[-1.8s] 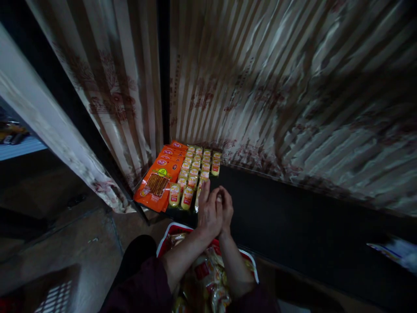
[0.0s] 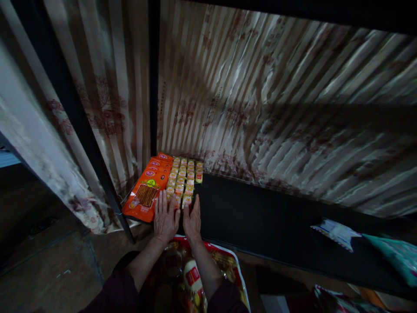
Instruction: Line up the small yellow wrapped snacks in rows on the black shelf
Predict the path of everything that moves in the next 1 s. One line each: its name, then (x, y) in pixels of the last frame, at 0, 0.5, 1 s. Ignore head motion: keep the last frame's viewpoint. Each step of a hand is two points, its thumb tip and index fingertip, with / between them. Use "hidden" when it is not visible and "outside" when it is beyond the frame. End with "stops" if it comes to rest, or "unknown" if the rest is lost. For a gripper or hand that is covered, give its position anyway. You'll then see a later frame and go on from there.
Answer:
left hand: (176, 210)/(173, 194) (187, 270)/(192, 252) outside/(188, 287)
right hand: (187, 203)/(196, 196) (199, 259)/(200, 242) outside/(194, 289)

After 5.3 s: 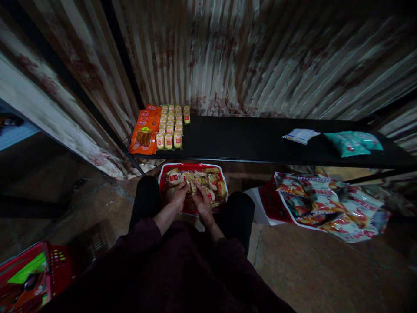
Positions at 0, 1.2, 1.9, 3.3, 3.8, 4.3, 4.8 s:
small yellow wrapped snack: (192, 185) (192, 182) (193, 186) (197, 182) (196, 173) (194, 163) (195, 147)
left hand: (191, 185)/(191, 182) (191, 186)/(190, 185) (193, 189)/(190, 185) (196, 187)/(195, 181) (194, 181)/(193, 175) (191, 171)/(193, 164) (192, 155)/(192, 151)
right hand: (193, 193)/(195, 184) (194, 193)/(195, 185) (199, 191)/(198, 185) (200, 187)/(199, 184) (198, 181)/(199, 178) (196, 169)/(195, 165) (196, 152)/(196, 150)

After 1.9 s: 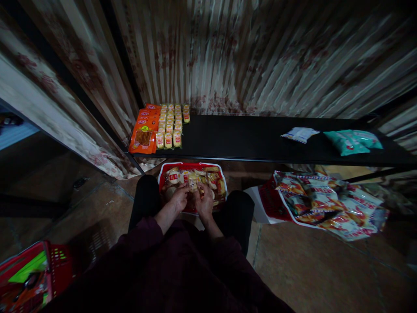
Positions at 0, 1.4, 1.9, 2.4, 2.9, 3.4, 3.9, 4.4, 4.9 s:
small yellow wrapped snack: (193, 185) (197, 181) (195, 171) (193, 161) (194, 144) (194, 132) (194, 122) (191, 116) (188, 115)
left hand: (193, 188)/(189, 184) (196, 186)/(195, 180) (193, 180)/(193, 174) (191, 170)/(192, 163) (191, 154)/(192, 150) (192, 142)/(193, 137) (195, 130)/(194, 127) (193, 123)/(196, 120) (201, 124)/(201, 119)
right hand: (198, 190)/(197, 184) (200, 186)/(199, 183) (198, 180)/(198, 177) (195, 168)/(195, 164) (195, 151)/(196, 149) (196, 140)/(196, 138) (195, 131)/(196, 128) (193, 126)/(193, 122) (191, 124)/(187, 121)

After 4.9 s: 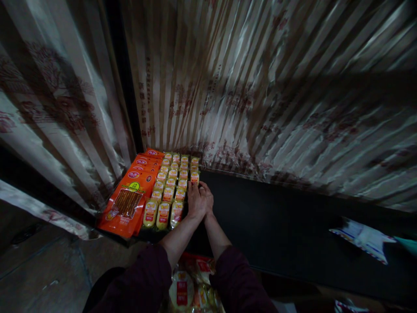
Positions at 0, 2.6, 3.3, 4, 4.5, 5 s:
left hand: (210, 190)/(210, 182) (200, 250)/(203, 240) (167, 301)/(173, 284) (153, 275)/(155, 258) (154, 280)/(159, 263) (156, 272)/(158, 261)
right hand: (197, 191)/(192, 184) (192, 235)/(188, 227) outside/(170, 293) (159, 295)/(156, 265) (165, 293)/(163, 268) (164, 279)/(165, 255)

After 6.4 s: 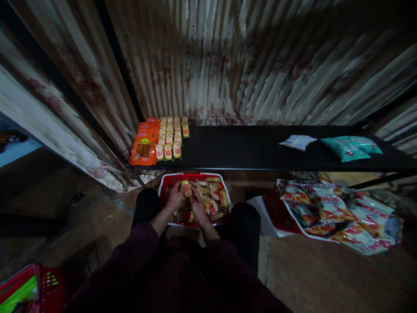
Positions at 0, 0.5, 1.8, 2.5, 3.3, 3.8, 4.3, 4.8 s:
small yellow wrapped snack: (186, 188) (189, 193) (195, 194) (194, 193) (193, 192) (192, 194) (195, 186) (195, 185)
left hand: (182, 186)/(185, 186) (186, 190)/(188, 189) (191, 197)/(188, 187) (193, 198)/(191, 190) (188, 192)/(193, 197) (188, 190)/(193, 194) unknown
right hand: (191, 198)/(189, 188) (194, 200)/(194, 193) (202, 197)/(201, 194) (203, 192)/(203, 192) (198, 194)/(199, 189) (195, 193)/(196, 189) stops

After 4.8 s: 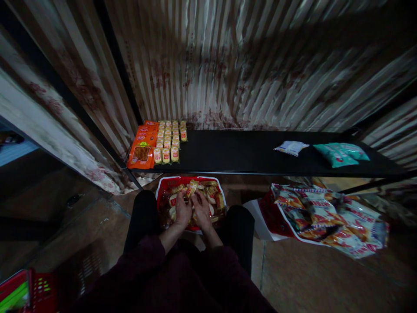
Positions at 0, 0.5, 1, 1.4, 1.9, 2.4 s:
small yellow wrapped snack: (192, 189) (193, 183) (192, 169) (191, 159) (190, 151) (189, 146)
left hand: (189, 198)/(188, 194) (188, 196)/(191, 187) (188, 183)/(190, 175) (188, 171)/(190, 164) (188, 160)/(189, 154) (189, 152)/(189, 148)
right hand: (193, 195)/(192, 192) (194, 189)/(192, 184) (194, 175)/(194, 170) (194, 165)/(193, 160) (191, 156)/(191, 152) (190, 150)/(189, 147)

